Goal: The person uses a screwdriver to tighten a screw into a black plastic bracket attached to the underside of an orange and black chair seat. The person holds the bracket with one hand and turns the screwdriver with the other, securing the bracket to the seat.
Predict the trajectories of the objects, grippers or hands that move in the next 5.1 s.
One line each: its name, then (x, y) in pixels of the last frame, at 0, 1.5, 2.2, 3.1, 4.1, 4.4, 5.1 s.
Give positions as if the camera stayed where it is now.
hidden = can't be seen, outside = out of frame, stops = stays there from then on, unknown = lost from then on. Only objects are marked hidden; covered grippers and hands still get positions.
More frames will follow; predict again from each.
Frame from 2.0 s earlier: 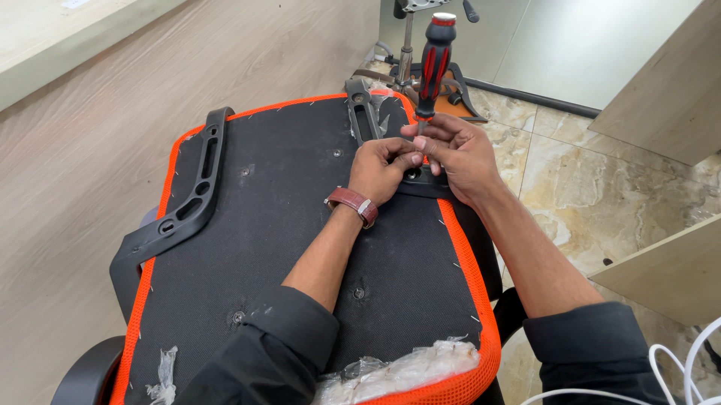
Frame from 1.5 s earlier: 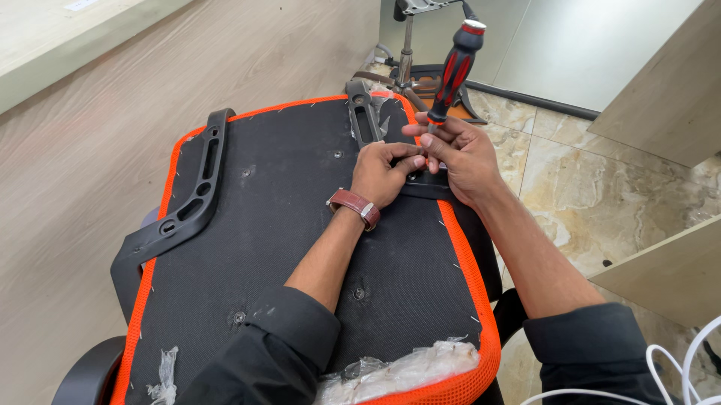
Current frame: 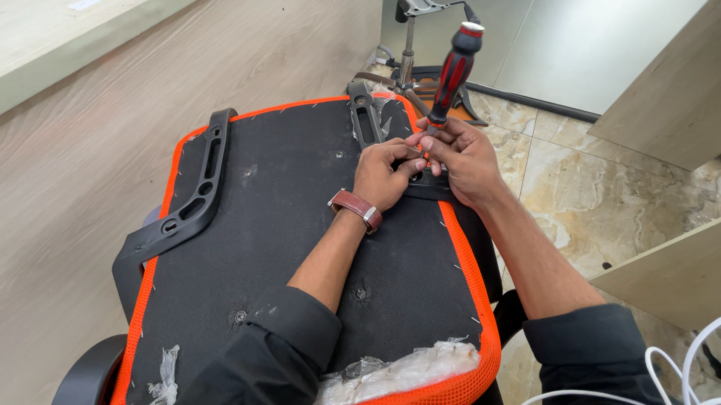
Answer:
red and black screwdriver: (448, 87) (445, 86) (434, 82) (440, 85) stops

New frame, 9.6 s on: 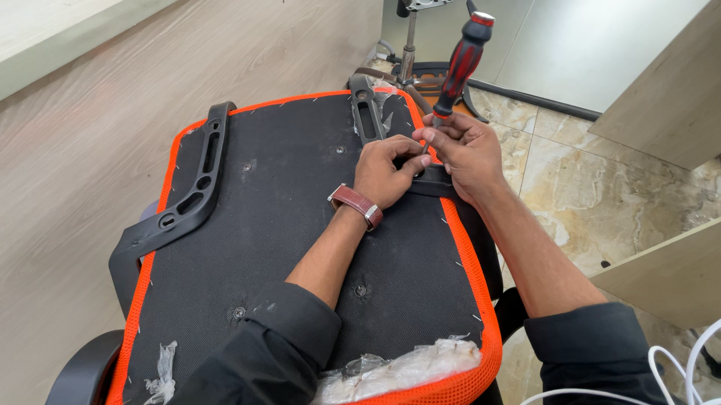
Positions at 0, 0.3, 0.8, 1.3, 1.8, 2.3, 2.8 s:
red and black screwdriver: (454, 80) (452, 83) (439, 81) (442, 81) (453, 84) (446, 81) (443, 80)

